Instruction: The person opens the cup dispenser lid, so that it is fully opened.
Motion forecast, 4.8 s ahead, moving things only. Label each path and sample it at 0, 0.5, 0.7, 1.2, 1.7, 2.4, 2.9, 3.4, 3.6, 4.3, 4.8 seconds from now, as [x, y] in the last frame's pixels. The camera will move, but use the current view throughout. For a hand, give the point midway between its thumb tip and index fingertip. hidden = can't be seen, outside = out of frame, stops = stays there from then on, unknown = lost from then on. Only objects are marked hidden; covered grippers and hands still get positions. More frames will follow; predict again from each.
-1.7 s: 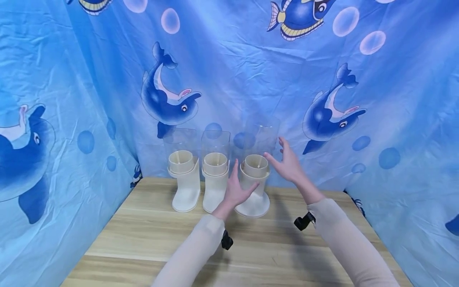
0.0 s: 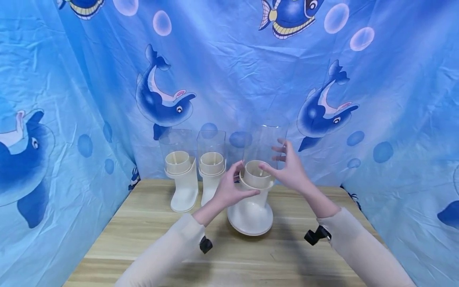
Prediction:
white cup dispenser with round base: [253, 199] [252, 219] [253, 222] [252, 228] [253, 233] stops
clear cylindrical dispenser lid: [265, 148] [261, 163] [261, 166] [260, 173] [260, 179] stops
left hand: [247, 176] [243, 195] [243, 199] [242, 207] [241, 212] [241, 197] [239, 197] [237, 194] [237, 195] [234, 191] [232, 190]
right hand: [266, 151] [262, 171] [263, 175] [262, 184] [261, 190] [262, 190] [265, 193] [264, 190] [264, 189] [268, 194] [267, 188]

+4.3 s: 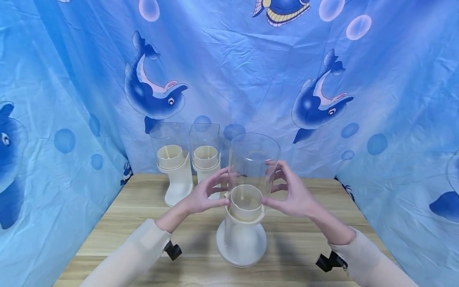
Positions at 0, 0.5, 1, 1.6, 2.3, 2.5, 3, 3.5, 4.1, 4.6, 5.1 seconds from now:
left hand: [228, 185] [226, 184] [232, 186] [231, 189] [234, 197] [239, 205] [240, 209] stops
right hand: [262, 188] [261, 181] [263, 172] [269, 168] [265, 135] [250, 137] [247, 150] [249, 146] [249, 147] [249, 145] [248, 149]

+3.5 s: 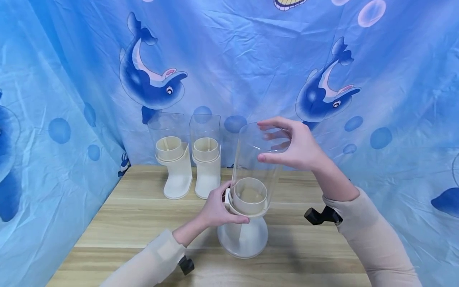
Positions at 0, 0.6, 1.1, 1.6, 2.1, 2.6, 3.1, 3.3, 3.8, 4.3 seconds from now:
clear cylindrical dispenser lid: [257, 165] [257, 166] [258, 166] [259, 168] [270, 153] [299, 139] [298, 152] [294, 157] [292, 166] [294, 173]
right hand: [254, 141] [254, 142] [253, 140] [253, 145] [268, 127] [299, 108] [298, 123] [295, 130] [293, 144] [294, 153]

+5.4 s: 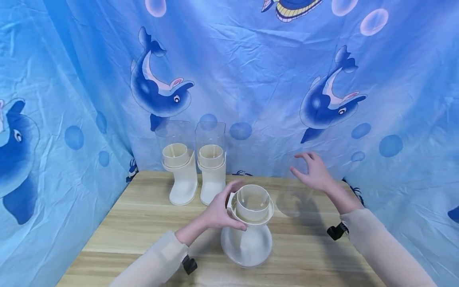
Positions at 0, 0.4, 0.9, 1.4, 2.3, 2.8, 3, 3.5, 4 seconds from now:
white cup dispenser with round base: [250, 226] [250, 227] [252, 224] [251, 220] [249, 215] [250, 214] [250, 214] [250, 207] [257, 186]
left hand: [241, 205] [243, 207] [245, 204] [244, 202] [246, 199] [248, 191] [250, 191] [255, 182] [259, 160]

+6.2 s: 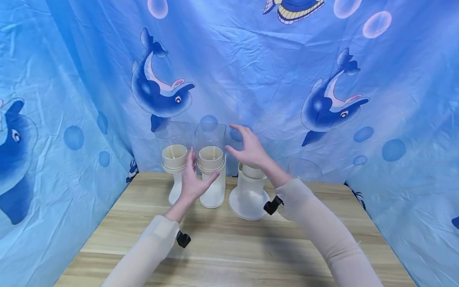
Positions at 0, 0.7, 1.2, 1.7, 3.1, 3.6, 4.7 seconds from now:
white cup dispenser with narrow base: [212, 178] [213, 176] [208, 178] [226, 196] [256, 230] stops
clear D-shaped dispenser lid: [210, 141] [211, 140] [213, 140] [238, 157] [264, 191] stops
left hand: [200, 160] [202, 153] [201, 154] [222, 173] [243, 204] [237, 186] [239, 196]
right hand: [223, 135] [212, 137] [218, 136] [244, 156] [272, 191] [273, 190] [277, 192]

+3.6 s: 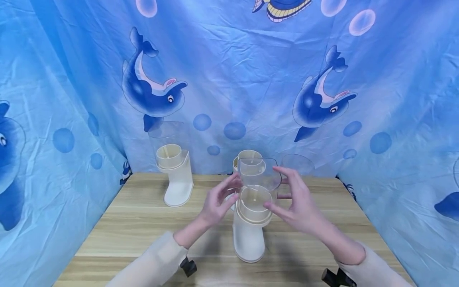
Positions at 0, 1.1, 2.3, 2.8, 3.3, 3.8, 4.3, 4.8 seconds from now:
left hand: [231, 183] [234, 193] [235, 199] [235, 201] [237, 202] [236, 198] [241, 202] [241, 204]
right hand: [266, 186] [271, 188] [277, 183] [278, 186] [278, 186] [277, 185] [257, 163] [245, 181]

